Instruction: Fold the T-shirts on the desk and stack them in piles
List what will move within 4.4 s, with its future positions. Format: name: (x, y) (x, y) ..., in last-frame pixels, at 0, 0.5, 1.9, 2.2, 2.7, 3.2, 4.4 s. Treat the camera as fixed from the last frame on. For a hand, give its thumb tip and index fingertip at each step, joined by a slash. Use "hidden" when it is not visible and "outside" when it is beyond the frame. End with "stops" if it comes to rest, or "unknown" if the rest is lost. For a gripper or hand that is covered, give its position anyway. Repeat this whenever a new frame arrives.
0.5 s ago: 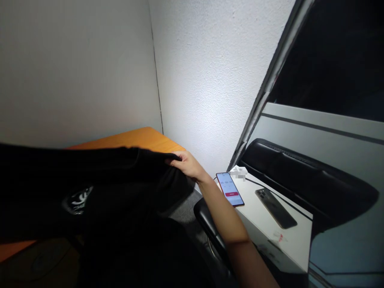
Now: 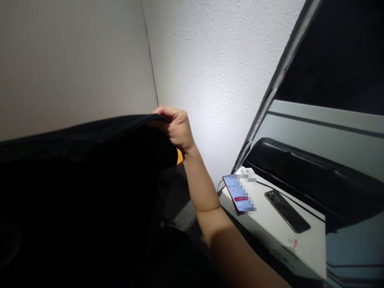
black T-shirt with white logo: (90, 200) (83, 197) (81, 195) (89, 193) (80, 182) (80, 182) (101, 185)
right hand: (142, 121)/(146, 121) (110, 164)/(116, 154) unknown

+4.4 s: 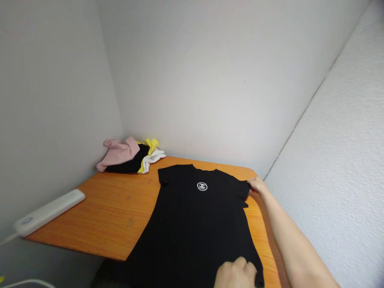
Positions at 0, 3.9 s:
black T-shirt with white logo: (198, 224) (180, 214)
left hand: outside/(252, 278) (179, 164)/(178, 165)
right hand: (246, 181)/(247, 185) (168, 186)/(176, 176)

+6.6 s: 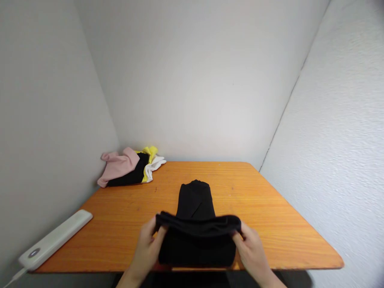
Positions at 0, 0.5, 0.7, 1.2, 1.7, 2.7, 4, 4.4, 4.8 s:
pink T-shirt: (118, 166) (118, 166) (118, 166) (118, 166) (118, 166) (118, 166) (142, 173) (182, 220) (182, 220)
black T-shirt with white logo: (197, 224) (197, 214) (197, 213) (200, 225) (288, 212) (245, 195) stops
left hand: (167, 223)/(170, 224) (193, 194)/(192, 184) (195, 198)/(193, 187) (198, 202)/(194, 191) (281, 241)/(272, 221) unknown
right hand: (229, 229)/(222, 224) (201, 191)/(204, 182) (196, 198)/(199, 186) (211, 208)/(220, 209) (283, 209)/(288, 204) unknown

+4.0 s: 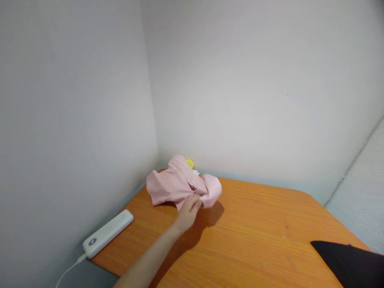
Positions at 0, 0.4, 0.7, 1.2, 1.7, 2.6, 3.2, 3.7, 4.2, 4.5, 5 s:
pink T-shirt: (182, 186) (228, 256) (228, 256) (229, 265) outside outside (245, 281) (227, 243) (226, 237) (226, 237) (231, 252)
left hand: (202, 201)/(204, 205) (208, 218)/(214, 212) (180, 191)/(182, 183) (207, 201)/(203, 203) outside (145, 235)/(146, 230) unknown

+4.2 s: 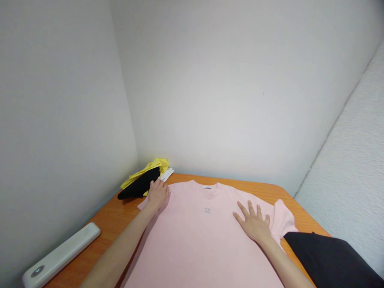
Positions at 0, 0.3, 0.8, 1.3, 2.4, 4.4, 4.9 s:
pink T-shirt: (205, 238) (205, 238) (210, 256) (220, 263) (218, 262) outside hidden
left hand: (169, 190)/(167, 187) (162, 183)/(161, 184) (184, 200)/(185, 191) (206, 210)/(200, 198) outside outside unknown
right hand: (235, 214)/(239, 202) (235, 214)/(240, 203) (265, 204)/(275, 201) (294, 194)/(296, 195) (288, 208)/(293, 210) (201, 156)/(201, 158) (185, 178)/(187, 178)

